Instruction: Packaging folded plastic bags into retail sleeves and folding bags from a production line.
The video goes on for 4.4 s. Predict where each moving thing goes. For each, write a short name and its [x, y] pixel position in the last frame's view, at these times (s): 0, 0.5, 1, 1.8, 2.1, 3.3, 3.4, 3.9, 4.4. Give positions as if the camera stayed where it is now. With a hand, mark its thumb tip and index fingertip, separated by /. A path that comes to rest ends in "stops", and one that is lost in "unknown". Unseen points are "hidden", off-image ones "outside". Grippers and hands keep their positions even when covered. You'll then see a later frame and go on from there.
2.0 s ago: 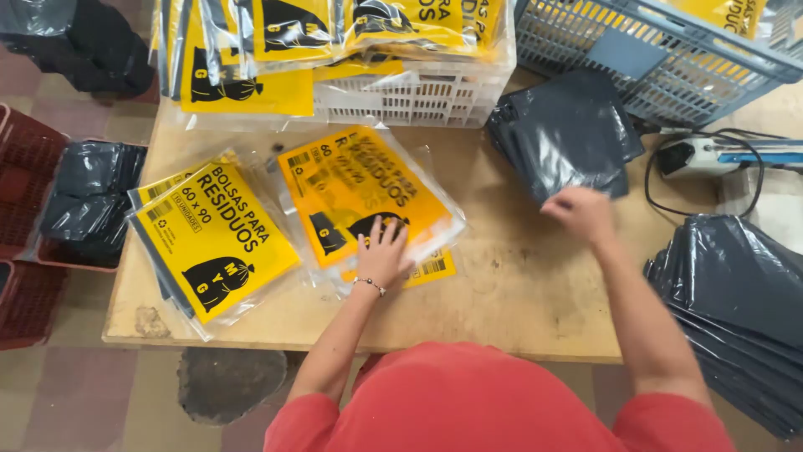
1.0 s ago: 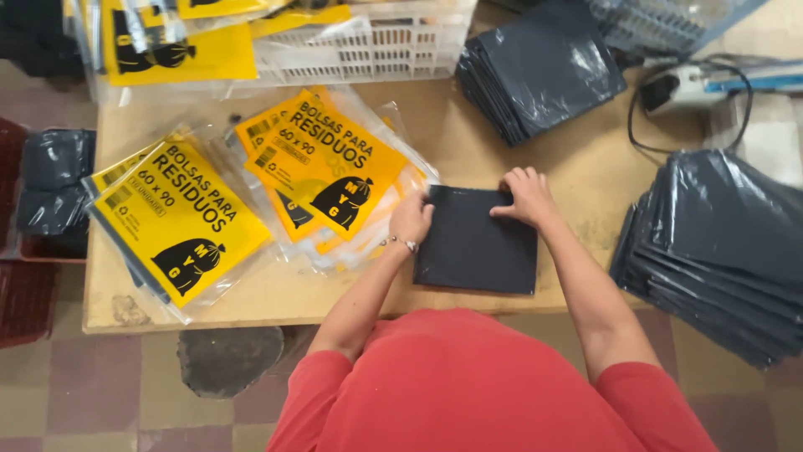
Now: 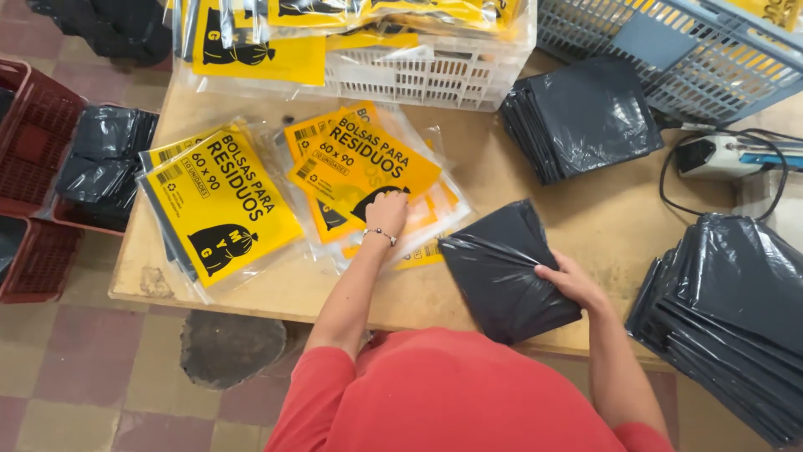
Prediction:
folded black bag bundle: [508, 271] [491, 253] [491, 259] [434, 271] [421, 280] [406, 221] [362, 178] hidden hidden
yellow printed retail sleeve: [365, 169] [374, 177] [373, 180] [368, 167] [395, 178] [396, 205] [345, 172] [220, 201] [225, 207]
yellow printed retail sleeve: hidden hidden hidden [337, 165] [337, 165] [337, 165] [337, 165] [337, 165] [366, 155]
left hand: [406, 204]/[403, 203] [420, 214]/[417, 215] [419, 214]/[417, 215] [417, 211]/[416, 205] [425, 229]/[422, 228] [360, 226]/[361, 201] [295, 193]/[292, 177] [253, 245]/[254, 229] [344, 218]/[333, 200]
right hand: [533, 269]/[532, 251] [517, 254]/[520, 239] [520, 259]/[522, 243] [451, 263]/[450, 246] [432, 257]/[434, 240] [459, 221]/[449, 205] [499, 185]/[502, 163] [576, 178]/[578, 165] [553, 181]/[560, 185]

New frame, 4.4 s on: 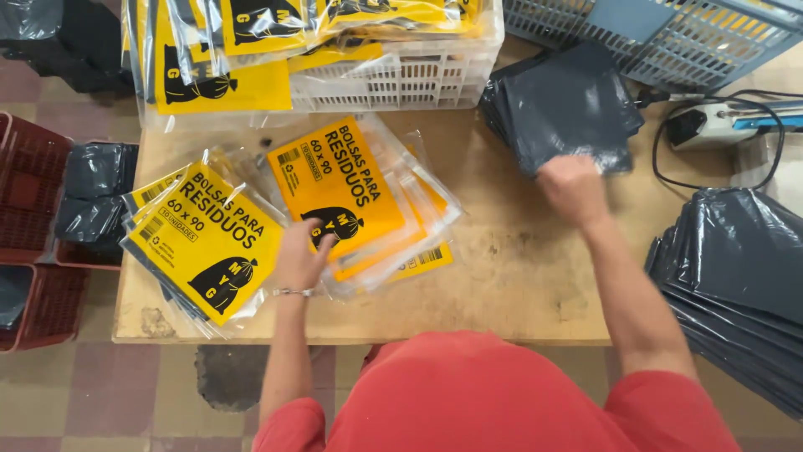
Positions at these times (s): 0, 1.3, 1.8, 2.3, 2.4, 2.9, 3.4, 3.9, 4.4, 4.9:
folded black bag bundle: [571, 116] [492, 254] [454, 265] [461, 267] [464, 270] [436, 266] [479, 258] [475, 260] [433, 267] [441, 267]
yellow printed retail sleeve: [336, 186] [331, 186] [337, 183] [340, 177] [341, 177] [345, 175] [345, 178] [354, 177] [343, 178] [345, 174]
left hand: [333, 237]/[320, 221] [367, 240]/[363, 236] [377, 213]/[377, 218] [387, 211]/[385, 206] [390, 211]/[385, 205] [409, 212]/[397, 191] [394, 213]/[391, 215] [406, 213]/[399, 211] [415, 221]/[407, 196] [370, 218]/[368, 215]
right hand: [540, 174]/[548, 177] [526, 247]/[526, 244] [486, 256]/[486, 251] [493, 255]/[495, 252] [496, 259]/[498, 256] [460, 252]/[464, 251] [512, 249]/[512, 247] [502, 247]/[505, 248] [448, 251]/[447, 247] [473, 255]/[471, 244]

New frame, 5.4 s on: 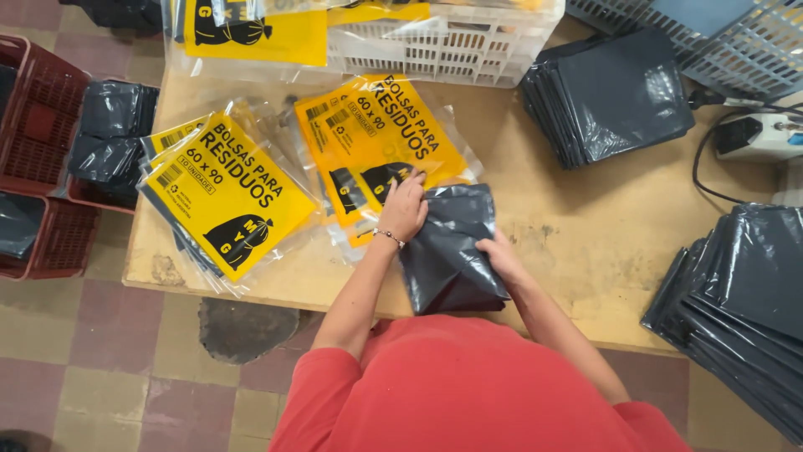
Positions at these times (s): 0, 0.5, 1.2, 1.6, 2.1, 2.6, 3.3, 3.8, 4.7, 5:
folded black bag bundle: [452, 249] [432, 254] [432, 254] [444, 284] hidden hidden hidden hidden hidden hidden
folded black bag bundle: [617, 97] [617, 97] [617, 97] [617, 97] [617, 97] [617, 97] [610, 111] [528, 250] [523, 250] [494, 235]
yellow printed retail sleeve: [395, 142] [388, 143] [403, 167] [438, 224] [404, 218] [224, 180] [218, 178] stops
yellow printed retail sleeve: hidden hidden hidden [371, 195] [371, 195] [371, 195] [382, 154] [379, 145] [382, 150] [384, 154]
left hand: [428, 200]/[423, 195] [404, 221]/[396, 209] [377, 244]/[370, 242] [393, 283]/[389, 276] [371, 240]/[379, 200] [240, 215]/[236, 210] [421, 232]/[415, 193] [417, 220]/[408, 204] [424, 201]/[420, 204] [427, 194]/[422, 195]
right hand: [477, 241]/[479, 227] [470, 171]/[476, 171] [471, 212]/[480, 214] [501, 275]/[505, 281] [457, 255]/[442, 251] [554, 169]/[569, 144] [582, 180]/[585, 179] [529, 256]/[549, 211] [554, 251]/[553, 241] [525, 238]/[527, 235]

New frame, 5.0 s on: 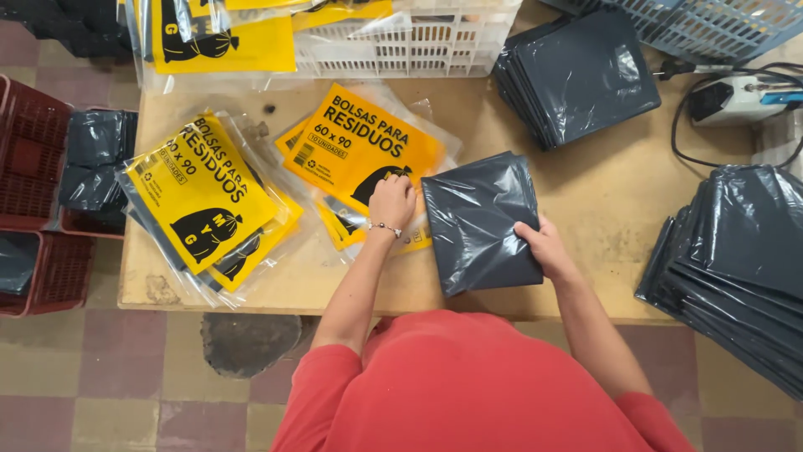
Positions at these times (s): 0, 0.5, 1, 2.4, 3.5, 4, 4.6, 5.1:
folded black bag bundle: [483, 223] [442, 244] [430, 242] hidden hidden hidden hidden hidden
folded black bag bundle: [586, 77] [586, 77] [586, 77] [586, 77] [521, 228] [514, 235] [511, 231] [476, 235]
yellow printed retail sleeve: [365, 153] [369, 146] [365, 145] [236, 167] [264, 195] stops
yellow printed retail sleeve: hidden hidden hidden [404, 191] [381, 144] [390, 141] [396, 143] [398, 142]
left hand: [412, 189]/[408, 191] [420, 190]/[417, 185] [381, 222]/[376, 207] [177, 201]/[177, 191] [405, 197]/[398, 169] [416, 190]/[412, 194] [427, 190]/[429, 192] [431, 184]/[428, 184]
right hand: [513, 223]/[515, 220] [458, 233]/[455, 218] [451, 160]/[456, 158] [571, 151]/[574, 123] [467, 265]/[471, 255] [535, 234]/[564, 218] [548, 236]/[553, 227] [505, 244]/[511, 228]

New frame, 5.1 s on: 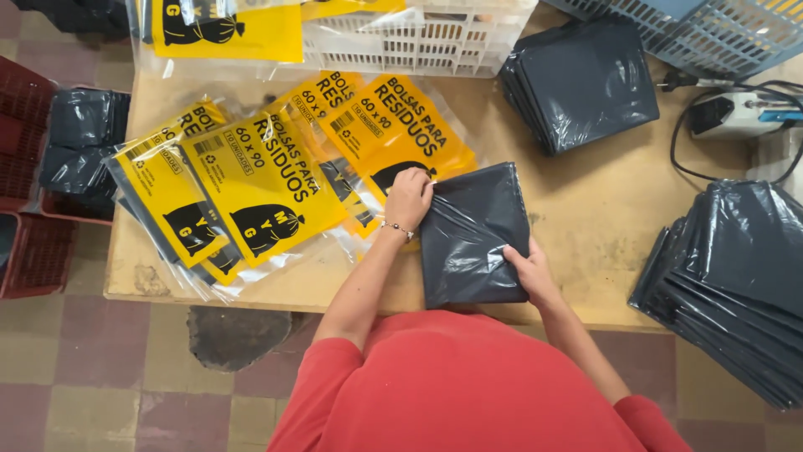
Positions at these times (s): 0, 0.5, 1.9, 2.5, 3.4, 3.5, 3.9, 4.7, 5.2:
folded black bag bundle: [474, 236] [469, 238] [445, 252] [445, 252] hidden hidden hidden hidden hidden
yellow printed retail sleeve: [399, 138] [395, 136] [399, 145] [419, 187] [349, 186] [338, 191] [299, 193] [306, 195] [228, 192]
left hand: [431, 183]/[428, 183] [442, 191]/[437, 165] [441, 202]/[450, 180] [390, 275]/[390, 264] [314, 242]/[354, 239] [296, 231]/[298, 227] [216, 196]/[196, 184] [256, 153]/[257, 147] [162, 157]/[163, 133]
right hand: [502, 246]/[509, 231] [498, 247]/[502, 238] [479, 198]/[487, 197] [487, 239]/[501, 245] [307, 159]/[306, 152] [301, 163]/[297, 156] [360, 208]/[360, 208] [299, 223]/[320, 205] [233, 186]/[243, 157]

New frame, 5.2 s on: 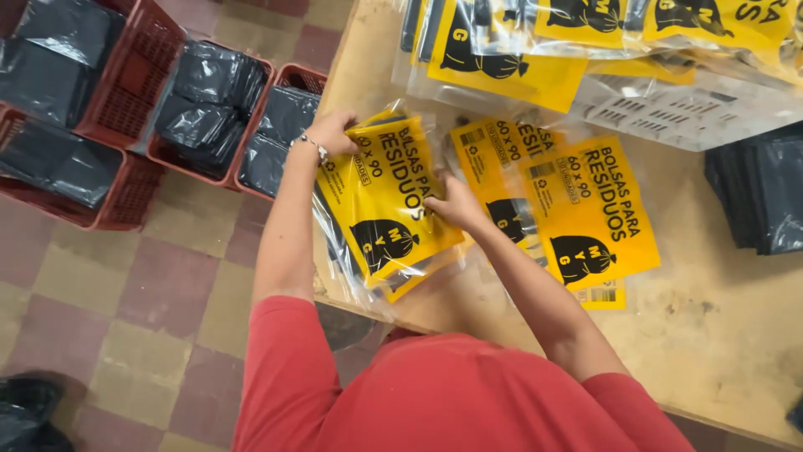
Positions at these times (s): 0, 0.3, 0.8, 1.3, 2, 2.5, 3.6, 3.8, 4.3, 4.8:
yellow printed retail sleeve: [395, 198] [383, 197] [391, 239] [398, 244] [391, 202] [375, 214] [445, 331] [517, 325] outside hidden
stack of filled yellow packages: [383, 213] [383, 213] [383, 213] [388, 227] [387, 207] [372, 218] [448, 335] [519, 328] outside outside
left hand: [358, 157]/[361, 131] [361, 166]/[356, 133] [349, 221]/[367, 203] [376, 203]/[361, 172] [354, 161]/[316, 137] [342, 226]/[325, 238] [418, 360]/[407, 351] [474, 363]/[448, 350] outside outside
right hand: [422, 201]/[432, 172] [418, 205]/[434, 178] [419, 245]/[434, 190] [429, 211]/[433, 192] [428, 189]/[458, 169] [386, 203]/[402, 207] [491, 327]/[462, 309] [584, 334]/[556, 292] outside unknown

